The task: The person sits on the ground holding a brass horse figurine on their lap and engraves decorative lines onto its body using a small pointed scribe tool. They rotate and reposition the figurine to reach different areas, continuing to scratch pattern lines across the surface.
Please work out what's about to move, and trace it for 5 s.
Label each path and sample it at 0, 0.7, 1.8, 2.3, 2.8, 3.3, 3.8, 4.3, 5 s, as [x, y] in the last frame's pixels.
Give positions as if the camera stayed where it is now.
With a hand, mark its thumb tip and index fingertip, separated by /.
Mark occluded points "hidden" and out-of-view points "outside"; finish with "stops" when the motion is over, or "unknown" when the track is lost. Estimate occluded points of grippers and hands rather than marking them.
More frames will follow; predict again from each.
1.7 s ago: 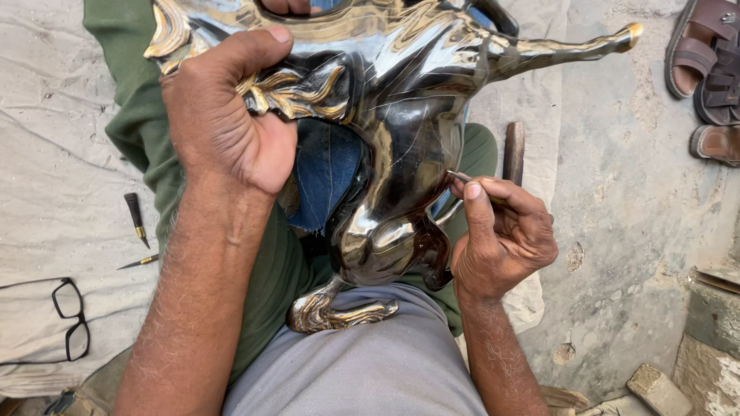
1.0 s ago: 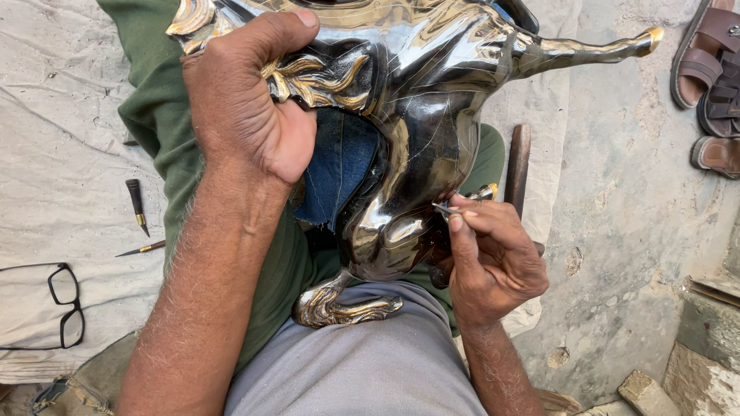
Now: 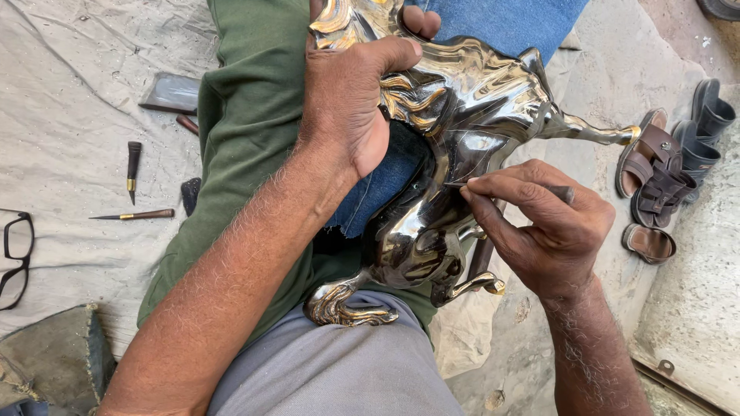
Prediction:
brass horse figurine: [468, 153] [465, 151] [447, 156] [449, 155] [454, 154] [458, 153] stops
pointed scribe tool with wooden handle: [511, 188] [506, 196] [499, 242] [512, 174] [518, 173] [521, 170] [522, 174] [525, 190] [533, 177]
left hand: [415, 56]/[395, 2] [410, 51]/[402, 27] [377, 52]/[370, 27] [385, 69]/outside [400, 64]/outside [406, 62]/outside [410, 59]/outside [406, 57]/outside [403, 63]/outside
right hand: [471, 193]/[478, 181] [459, 198]/[468, 191] [461, 224]/[467, 228] [477, 161]/[493, 152] [485, 155]/[498, 149] [484, 156]/[496, 155] [481, 165]/[497, 164] [500, 170]/[514, 168] [505, 158]/[521, 151]

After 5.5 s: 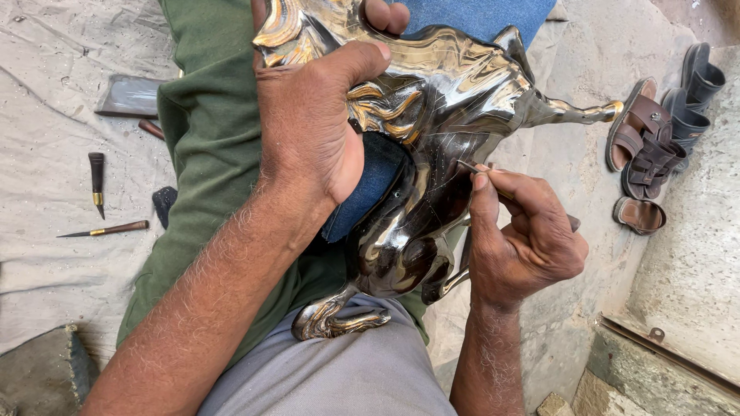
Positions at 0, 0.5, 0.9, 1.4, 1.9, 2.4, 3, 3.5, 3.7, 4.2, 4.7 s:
brass horse figurine: [449, 150] [446, 150] [432, 159] [434, 156] [439, 155] stops
pointed scribe tool with wooden handle: [516, 192] [498, 208] [558, 173] [554, 153] [551, 150] [527, 185] [527, 183] [526, 187] [525, 190] [539, 178] [538, 140]
left hand: [388, 54]/outside [386, 51]/outside [349, 39]/outside [348, 37]/[352, 3] [355, 37]/[359, 2] [352, 38]/[354, 5] [351, 38]/[351, 3] [347, 36]/[341, 19] [345, 34]/[338, 20] [351, 39]/[357, 7] [358, 37]/[360, 1]
right hand: [483, 175]/[495, 176] [465, 191]/[479, 192] [526, 163]/[547, 160] [504, 145]/[527, 144] [505, 143]/[522, 141] [496, 177]/[517, 176] [494, 168]/[514, 168] [491, 175]/[509, 174] [489, 177]/[504, 180] [507, 171]/[521, 169] [497, 141]/[511, 142]

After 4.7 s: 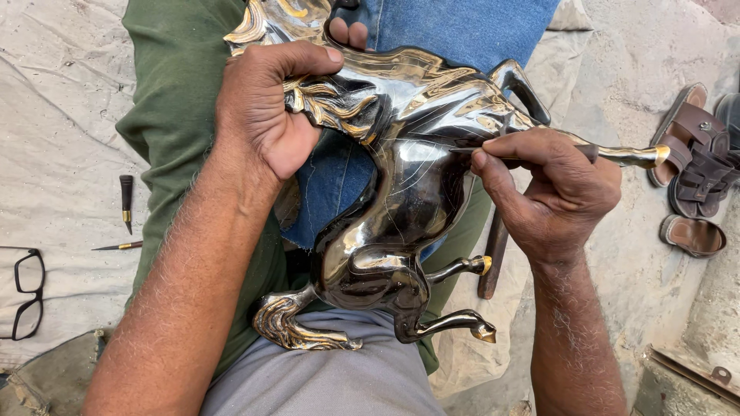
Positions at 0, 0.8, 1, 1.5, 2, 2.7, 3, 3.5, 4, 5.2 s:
brass horse figurine: [422, 168] [421, 168] [421, 167] [417, 167] [419, 165] [427, 175] [418, 185] stops
pointed scribe tool with wooden handle: [524, 150] [521, 154] [519, 158] [517, 166] [518, 171] [503, 248] [501, 249] [496, 247] stops
left hand: [330, 57]/[333, 23] [328, 60]/[329, 25] [326, 58]/[329, 30] [323, 58]/[320, 30] [324, 58]/[326, 40] [318, 68]/[313, 45] [302, 99]/[268, 24] [209, 100]/[250, 14] [198, 96]/[231, 32] [207, 100]/[242, 58]
right hand: [481, 153]/[495, 153] [476, 157]/[491, 149] [478, 164]/[492, 157] [477, 173]/[489, 162] [481, 179]/[490, 174] [479, 240]/[496, 236] [479, 237]/[492, 238] [473, 238]/[488, 235] [468, 235]/[481, 229] [468, 226]/[482, 222]

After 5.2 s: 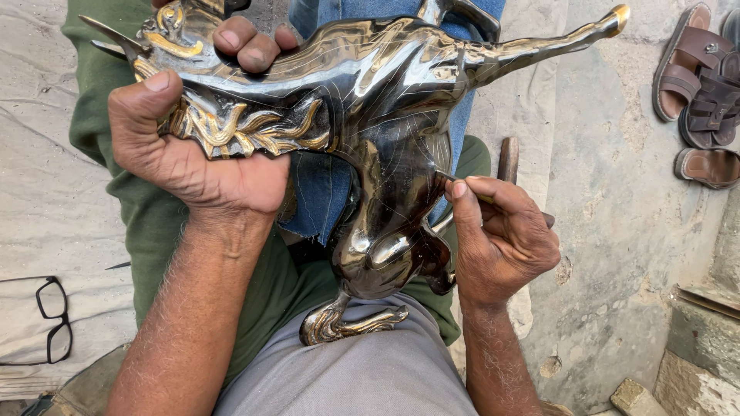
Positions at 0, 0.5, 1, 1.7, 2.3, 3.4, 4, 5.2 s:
brass horse figurine: [400, 144] [404, 143] [403, 143] [395, 141] [371, 141] [368, 139] [397, 135] [408, 147]
pointed scribe tool with wooden handle: [493, 196] [490, 211] [485, 220] [477, 228] [458, 176] [449, 183] [468, 201] [495, 246]
left hand: [165, 90]/[193, 41] [160, 78]/[209, 47] [163, 75]/[220, 51] [163, 74]/[219, 56] [174, 66]/[220, 51] [172, 70]/[223, 72] [188, 71]/[220, 73] [195, 33]/outside
right hand: [463, 184]/[476, 177] [460, 200]/[473, 196] [454, 207]/[464, 207] [446, 217]/[458, 217] [424, 186]/[428, 177] [408, 200]/[406, 191] [424, 207]/[427, 205] [482, 238]/[490, 239]

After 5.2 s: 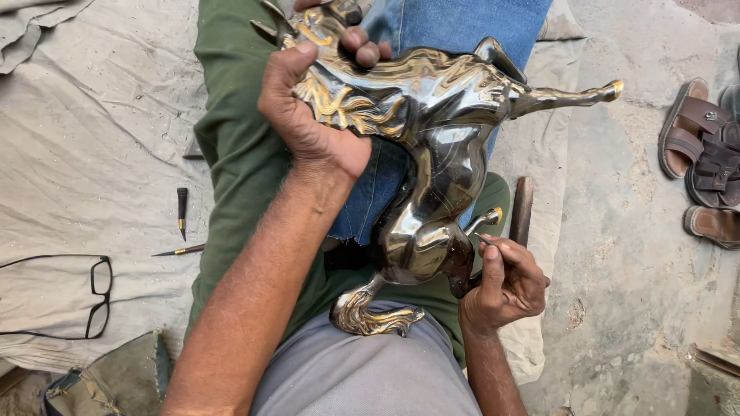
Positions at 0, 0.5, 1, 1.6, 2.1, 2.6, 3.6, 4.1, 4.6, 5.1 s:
brass horse figurine: [447, 153] [451, 133] [427, 152] [424, 156] [434, 162] [566, 144] [442, 160] [446, 142] [455, 130] [435, 128]
pointed scribe tool with wooden handle: [511, 257] [509, 250] [498, 264] [462, 285] [463, 286] outside [579, 139] [663, 144] [603, 159] [510, 136]
left hand: [305, 53]/outside outside [270, 106]/[271, 23] [263, 134]/[264, 21] [299, 157]/[294, 39] [378, 37]/outside [321, 89]/[294, 34] [343, 71]/outside [319, 69]/outside [339, 82]/outside
right hand: [499, 250]/[507, 250] [494, 239]/[512, 233] [476, 234]/[494, 250] [427, 268]/[455, 277] [434, 270]/[456, 277] [651, 266]/[712, 281] [561, 131]/[551, 122] [623, 136]/[665, 112] [558, 156]/[581, 150] [473, 143]/[487, 124]

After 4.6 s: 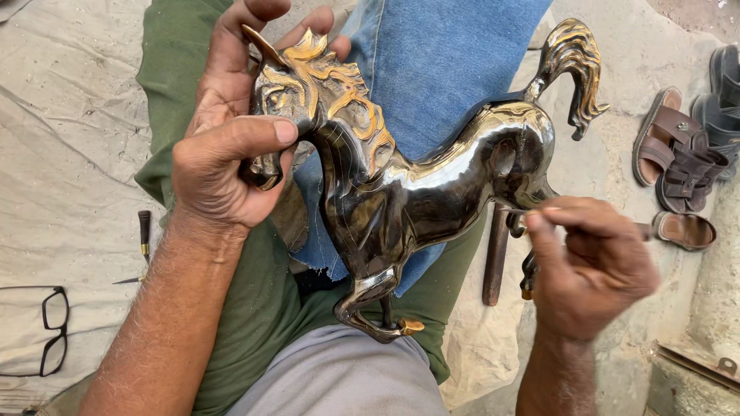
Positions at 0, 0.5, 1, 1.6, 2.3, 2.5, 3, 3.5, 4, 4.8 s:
brass horse figurine: [428, 199] [407, 196] [404, 200] [405, 200] [418, 202] stops
pointed scribe tool with wooden handle: [578, 220] [486, 189] [477, 183] [473, 189] [472, 223] [474, 233] [469, 227] [472, 242] [475, 250] [482, 181]
left hand: [279, 137]/[275, 8] [302, 145]/outside [304, 148]/[287, 49] [309, 146]/[311, 73] [305, 144]/[295, 92] [304, 143]/[289, 98] [300, 145]/[290, 102] [302, 145]/[283, 138] [300, 140]/[286, 112] [313, 144]/[305, 78]
right hand: [534, 211]/[557, 209] [449, 191]/[464, 174] [443, 182]/[452, 176] [443, 193]/[449, 186] [441, 217]/[448, 213] [442, 227]/[449, 224] [438, 223]/[446, 217] [438, 239]/[442, 233] [445, 236]/[449, 237] [452, 178]/[456, 175]

